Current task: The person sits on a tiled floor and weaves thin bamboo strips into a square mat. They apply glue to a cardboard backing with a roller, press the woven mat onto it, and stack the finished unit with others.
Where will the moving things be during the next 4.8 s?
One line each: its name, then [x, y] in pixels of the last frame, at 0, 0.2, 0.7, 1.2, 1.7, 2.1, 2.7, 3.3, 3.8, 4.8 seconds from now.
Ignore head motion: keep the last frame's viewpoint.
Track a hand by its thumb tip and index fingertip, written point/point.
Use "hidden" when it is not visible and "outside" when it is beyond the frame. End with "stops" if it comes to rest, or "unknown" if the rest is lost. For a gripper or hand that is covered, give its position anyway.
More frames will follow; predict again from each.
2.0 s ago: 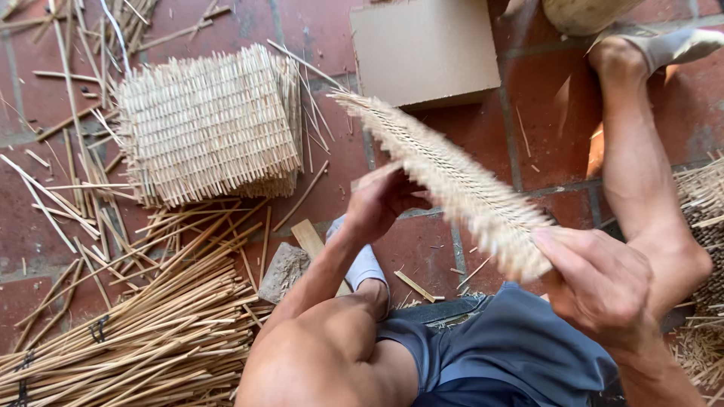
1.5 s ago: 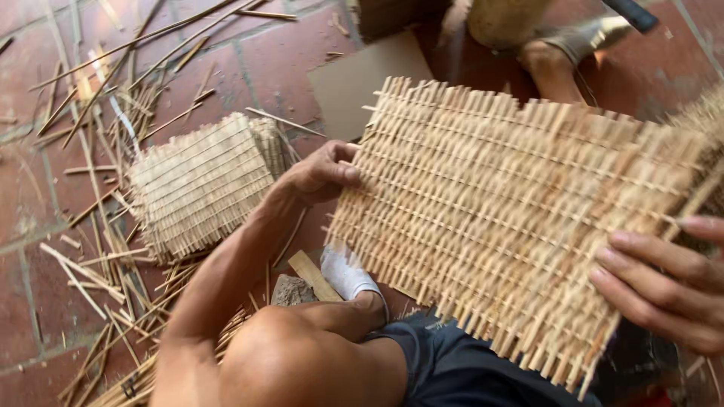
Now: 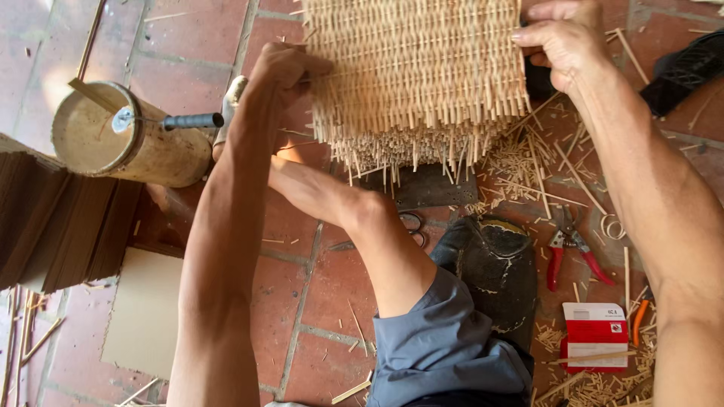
woven bamboo mat with cardboard backing: [416, 51] [419, 59] [418, 67] [418, 67] [421, 63] [419, 68] [420, 65] [420, 65] [418, 70] [424, 59]
left hand: [325, 59]/[325, 57] [334, 61]/[331, 59] [337, 69]/[325, 59] [337, 77]/[310, 51] [381, 59]/[382, 64] [453, 85]/[406, 35] [454, 85]/[407, 34] [452, 87]/[406, 38] [453, 88]/[407, 41] [451, 80]/[405, 41]
right hand: [521, 35]/[528, 14] [521, 46]/[531, 26] [511, 55]/[524, 31] [510, 60]/[515, 27] [507, 60]/[490, 49] [509, 67]/[512, 40] [512, 52]/[516, 39] [513, 36]/[514, 32] [593, 41]/[600, 35] [448, 42]/[466, 3]

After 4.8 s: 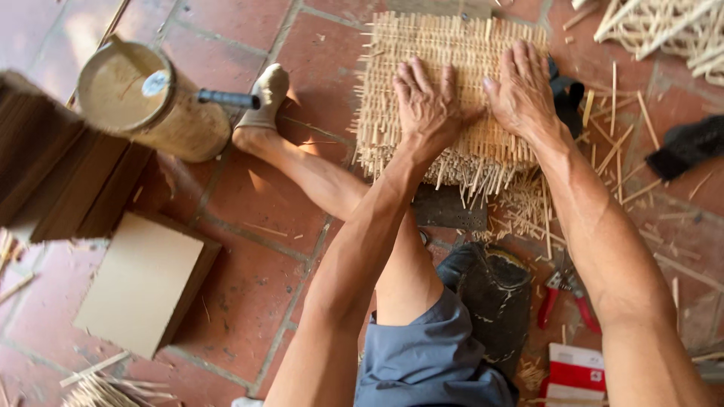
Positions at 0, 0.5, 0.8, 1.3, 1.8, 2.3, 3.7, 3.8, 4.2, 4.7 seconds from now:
woven bamboo mat with cardboard backing: [455, 86] [441, 69] [441, 69] hidden hidden hidden hidden hidden hidden hidden
plain cardboard sheet: [140, 284] [140, 284] [140, 284] [140, 284] [140, 284] [134, 261] [115, 259] [123, 258] [128, 266] [128, 266]
left hand: [482, 112]/[444, 66] [309, 160]/[310, 140] [187, 399]/outside outside/[244, 404] [119, 315]/[128, 315] [122, 303]/[133, 299] [91, 323]/[75, 313] [105, 321]/[91, 308] [144, 318]/[131, 316] [155, 318]/[143, 318]
right hand: [486, 76]/[508, 42] [513, 43]/[529, 5] [339, 231]/[329, 222] [302, 294]/[298, 286] [162, 203]/[179, 199] [164, 208]/[176, 209] [152, 201]/[135, 188] [157, 205]/[139, 190] [176, 207]/[171, 192] [66, 371]/[66, 367]

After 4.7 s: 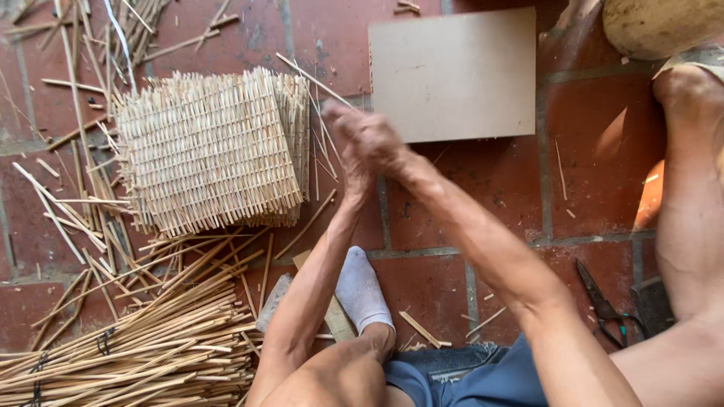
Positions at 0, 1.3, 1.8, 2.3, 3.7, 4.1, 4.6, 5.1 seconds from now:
woven bamboo mat: [207, 153] [207, 153] [207, 153] [208, 145] [440, 226] [443, 225] [437, 224] [437, 226]
short flat bamboo stick: [420, 329] [420, 329] [420, 329] [420, 329] [420, 329] [401, 320] [490, 310] [495, 312]
left hand: [386, 131]/[368, 112] [385, 123]/[362, 100] [380, 240]/[373, 241] [127, 187]/[135, 181] [354, 248]/[366, 239] [404, 235]/[405, 225] [493, 263]/[509, 232] [496, 267]/[509, 235]
right hand: [340, 108]/[327, 94] [444, 163]/[465, 122] [518, 217]/[519, 210] [392, 184]/[394, 166] [526, 247]/[508, 233] [412, 336]/[423, 331] [488, 317]/[492, 324] [493, 319]/[497, 331]

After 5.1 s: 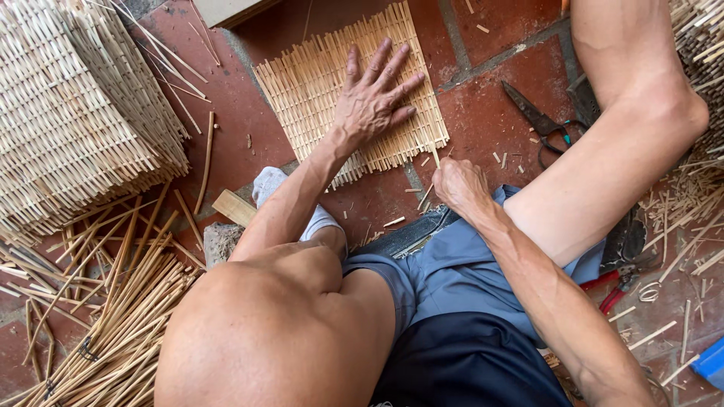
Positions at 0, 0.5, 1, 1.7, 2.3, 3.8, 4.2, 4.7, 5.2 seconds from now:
woven bamboo mat: [351, 95] [350, 95] [351, 95] [350, 94] [357, 92] [362, 89] stops
short flat bamboo stick: [437, 159] [426, 161] [422, 161] [398, 170] [401, 161] [362, 177] [379, 169] [354, 181] [347, 178]
left hand: [419, 110]/[424, 70] [418, 112]/[423, 70] [418, 111]/[424, 69] [389, 110]/[380, 61] [396, 101]/[382, 51] [374, 113]/[361, 62] stops
right hand: [440, 168]/[448, 178] [434, 175]/[440, 186] [424, 168]/[433, 177] [406, 177]/[417, 184] [406, 165]/[414, 173] [371, 179]/[382, 186] [389, 179]/[400, 188] [368, 184]/[379, 192] [358, 185]/[368, 189]

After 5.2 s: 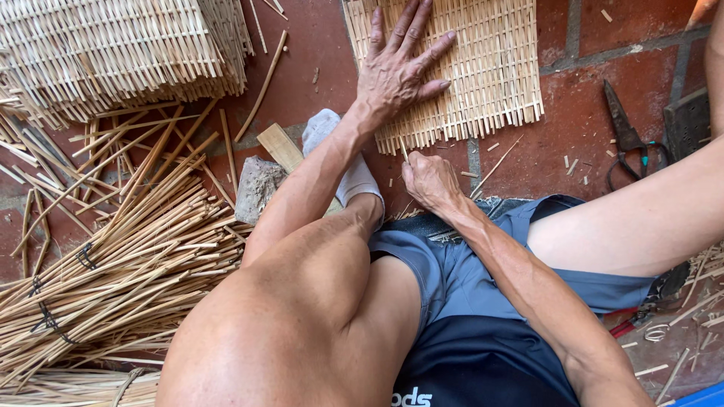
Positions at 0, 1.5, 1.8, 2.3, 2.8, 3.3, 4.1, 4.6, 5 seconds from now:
woven bamboo mat: [446, 62] [440, 61] [438, 61] [435, 74] [450, 90] [451, 90] [453, 88] stops
short flat bamboo stick: [405, 153] [496, 148] [494, 143] [569, 63] [568, 14] outside outside outside outside
left hand: [452, 86]/[453, 33] [476, 90]/[477, 31] [502, 93]/[509, 34] [487, 152]/[510, 102] [492, 151]/[518, 99] [491, 152]/[517, 100] [493, 153]/[521, 103] [482, 125]/[485, 57] [471, 113]/[456, 40]
right hand: [406, 163]/[415, 171] [493, 162]/[500, 169] [493, 153]/[499, 163] [560, 70]/[554, 80] [567, 9]/[566, 15] outside outside outside outside

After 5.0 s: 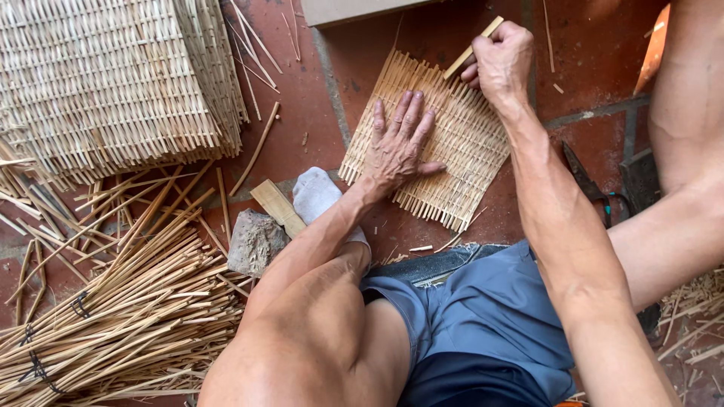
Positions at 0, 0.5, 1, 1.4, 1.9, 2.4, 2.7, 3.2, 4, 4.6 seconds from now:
short flat bamboo stick: [473, 47] [462, 44] [443, 46] [497, 40] [503, 72] [486, 64] [477, 71] [559, 78] [508, 73] [535, 56]
left hand: [446, 167]/[430, 106] [446, 167]/[429, 107] [447, 165]/[431, 107] [447, 166]/[440, 113] [459, 194]/[471, 152] [459, 194]/[473, 151] [459, 195]/[472, 150] [467, 196]/[478, 149] [471, 206]/[491, 155] [471, 204]/[490, 154]
right hand: [479, 43]/[471, 50] [473, 29]/[465, 40] [456, 29]/[449, 38] [504, 31]/[494, 40] [511, 62]/[504, 70] [488, 62]/[482, 72] [488, 52]/[480, 63] [561, 71]/[553, 76] [519, 64]/[511, 74] [535, 56]/[529, 62]

